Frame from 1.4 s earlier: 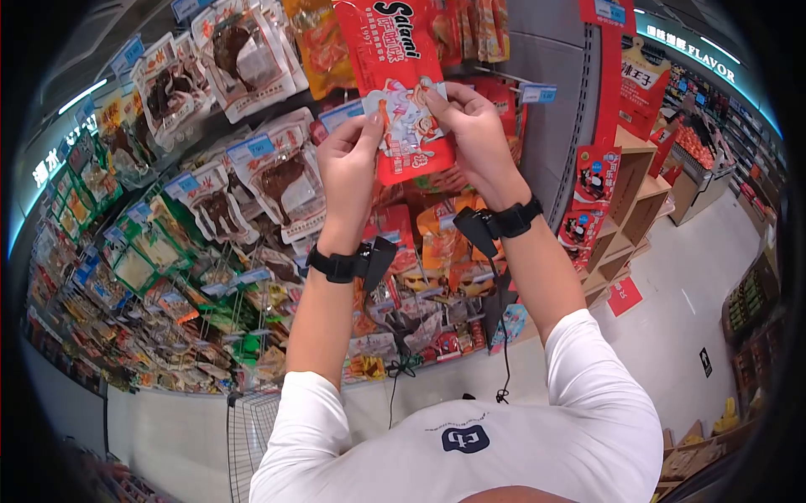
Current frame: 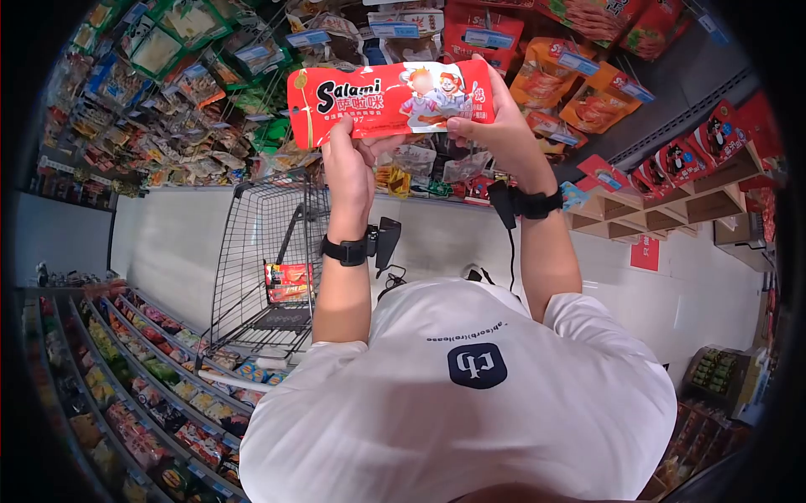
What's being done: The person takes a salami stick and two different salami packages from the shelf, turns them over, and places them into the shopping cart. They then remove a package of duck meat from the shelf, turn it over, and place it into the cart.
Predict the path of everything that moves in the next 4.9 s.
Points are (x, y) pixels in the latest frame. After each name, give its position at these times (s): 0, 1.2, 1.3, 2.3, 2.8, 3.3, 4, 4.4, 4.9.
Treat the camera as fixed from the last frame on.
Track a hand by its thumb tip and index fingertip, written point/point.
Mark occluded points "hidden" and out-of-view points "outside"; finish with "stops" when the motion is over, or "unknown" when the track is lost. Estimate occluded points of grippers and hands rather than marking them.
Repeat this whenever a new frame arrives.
red salami package: (390, 101) (274, 157) (274, 158) (296, 130) (289, 135) (293, 138) (323, 98) (336, 91) (332, 110)
left hand: (343, 116)/(372, 107) (244, 171)/(262, 162) (243, 172)/(260, 162) (292, 161)/(305, 151) (266, 155)/(295, 149) (268, 155)/(294, 148) (297, 123)/(321, 119) (311, 115)/(333, 115) (312, 132)/(328, 128)
right hand: (451, 124)/(473, 67) (310, 189)/(320, 139) (310, 190)/(320, 144) (317, 162)/(323, 148) (320, 171)/(318, 159) (327, 173)/(322, 164) (361, 138)/(353, 135) (378, 118)/(362, 118) (375, 119)/(359, 130)

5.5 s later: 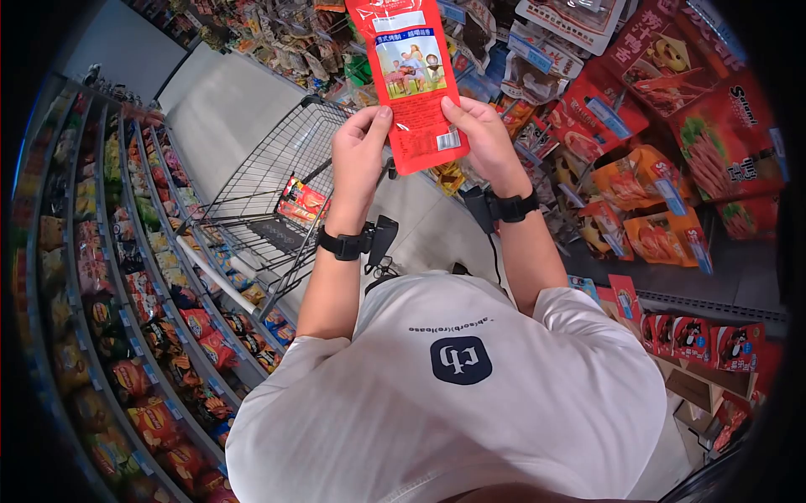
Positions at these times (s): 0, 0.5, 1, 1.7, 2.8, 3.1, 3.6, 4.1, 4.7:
red salami package: (411, 70) (404, 70) (401, 71) (387, 79) (301, 101) (296, 127) (318, 170) (328, 182) (267, 143)
left hand: (387, 110)/(397, 110) (365, 110)/(378, 109) (359, 111)/(372, 109) (352, 120)/(361, 119) (245, 135)/(254, 133) (253, 147)/(261, 147) (303, 173)/(307, 174) (319, 185)/(321, 186) (275, 196)/(280, 200)
right hand: (450, 98)/(427, 100) (431, 96)/(410, 100) (424, 96)/(406, 101) (410, 101)/(392, 109) (260, 112)/(258, 113) (266, 127)/(266, 132) (306, 158)/(308, 162) (327, 178)/(332, 180) (322, 159)/(325, 160)

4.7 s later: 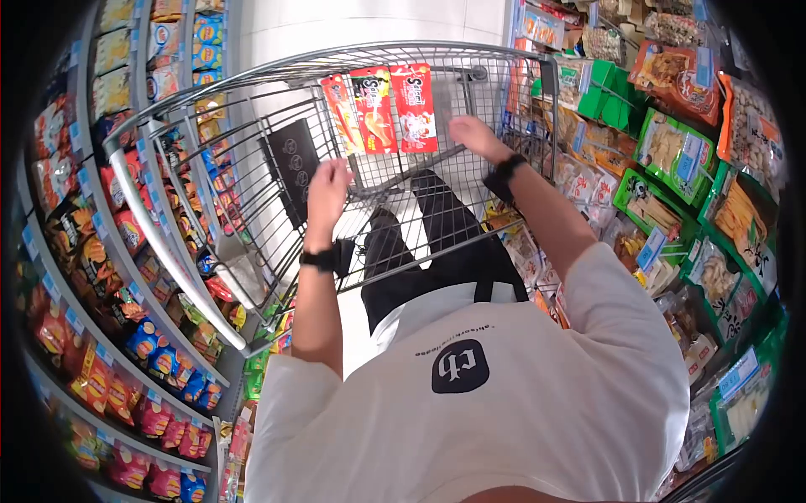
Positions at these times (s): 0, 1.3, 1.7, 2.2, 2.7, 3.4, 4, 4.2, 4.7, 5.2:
wire shopping cart: (334, 157) (339, 43) outside hidden outside stops
left hand: (344, 165)/(346, 166) (328, 150)/(320, 165) (327, 70)/(316, 87) (330, 40)/(314, 57) (348, 76)/(335, 69) (575, 381)/(575, 381) outside outside outside outside
right hand: (451, 131)/(450, 129) (524, 82)/(522, 83) (514, 103)/(513, 93) (471, 286)/(471, 285) (426, 303)/(422, 303) (512, 445)/(516, 438) outside outside outside outside

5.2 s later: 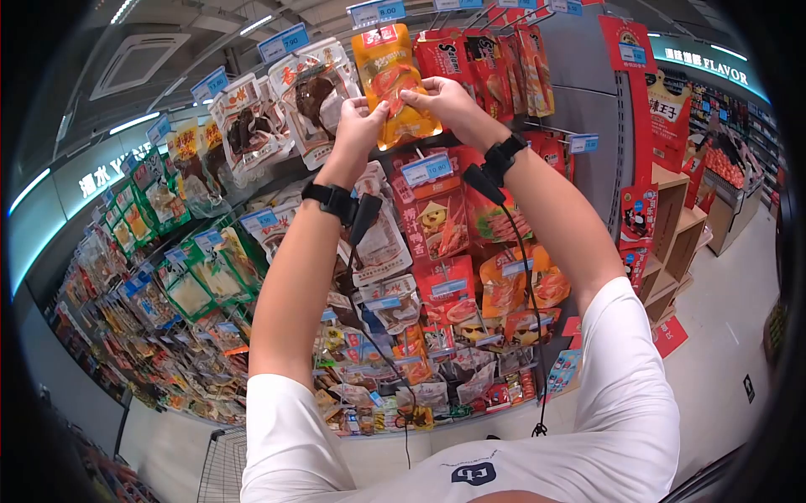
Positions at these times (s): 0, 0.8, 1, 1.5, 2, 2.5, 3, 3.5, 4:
orange salami package: (394, 86) (379, 181) (353, 263) (268, 367) (209, 397) (202, 394) (205, 382) (206, 376) (208, 373)
left hand: (386, 103)/(373, 104) (363, 215)/(359, 219) (340, 287)/(337, 290) (268, 390)/(266, 393) (209, 412)/(211, 415) (202, 411)/(203, 411) (224, 410)/(216, 399) (224, 403)/(215, 392) (229, 400)/(219, 389)
right hand: (403, 92)/(409, 92) (413, 191)/(416, 199) (384, 266)/(387, 271) (288, 366)/(293, 369) (220, 391)/(224, 394) (210, 388)/(214, 390) (212, 375)/(215, 378) (213, 370)/(216, 372) (216, 367)/(220, 369)

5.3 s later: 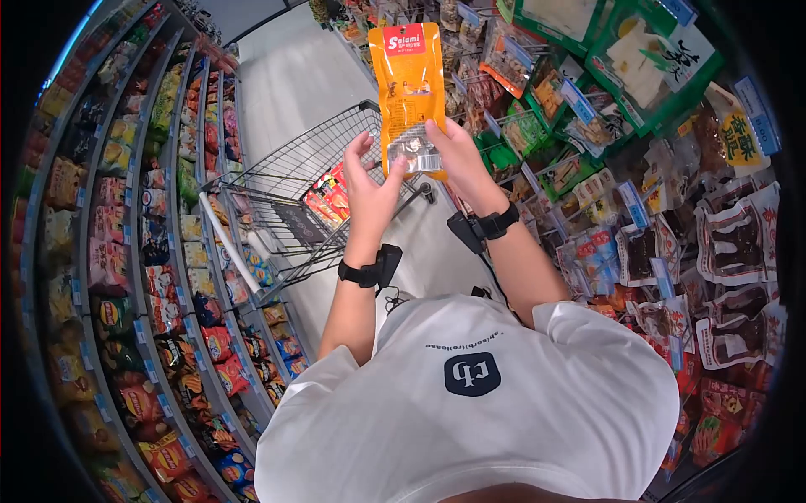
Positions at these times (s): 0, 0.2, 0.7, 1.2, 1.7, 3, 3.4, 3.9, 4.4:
orange salami package: (411, 101) (351, 115) (301, 141) (304, 138) (318, 134) (308, 145) (301, 148) (296, 126) (326, 131)
left hand: (403, 160)/(374, 136) (350, 163)/(347, 152) (279, 162)/(290, 162) (281, 155)/(293, 156) (299, 148)/(309, 148) (288, 163)/(299, 164) (285, 169)/(296, 168) (312, 163)/(290, 147) (329, 145)/(326, 146)
right hand: (428, 123)/(414, 119) (378, 138)/(366, 134) (331, 157)/(322, 157) (335, 131)/(320, 145) (344, 127)/(331, 139) (330, 135)/(317, 148) (323, 140)/(311, 151) (295, 154)/(305, 136) (330, 136)/(331, 137)

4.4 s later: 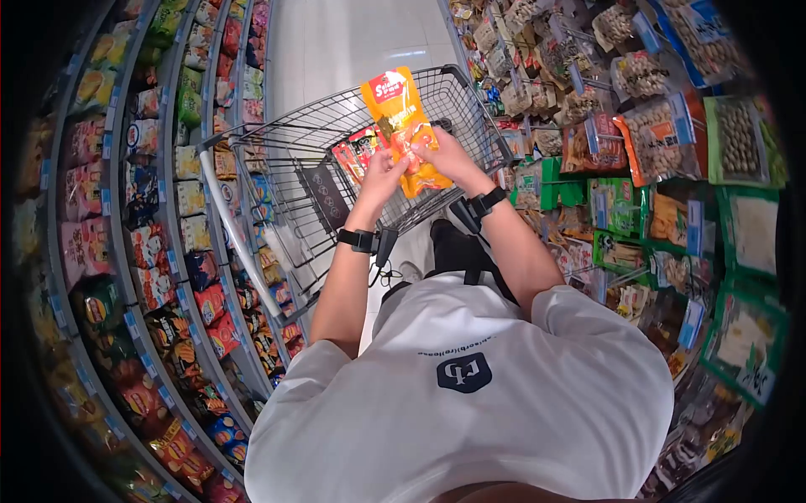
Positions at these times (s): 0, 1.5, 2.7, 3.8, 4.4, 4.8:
orange salami package: (407, 130) (423, 138) stops
wire shopping cart: (334, 176) (334, 176) (345, 218) outside stops
left hand: (407, 157)/(399, 149) (412, 153)/(417, 156) (396, 242)/(399, 228) (546, 340)/(547, 341) outside unknown
right hand: (413, 146)/(411, 139) (428, 142)/(432, 139) (484, 274)/(483, 278) (526, 423)/(525, 419) outside unknown

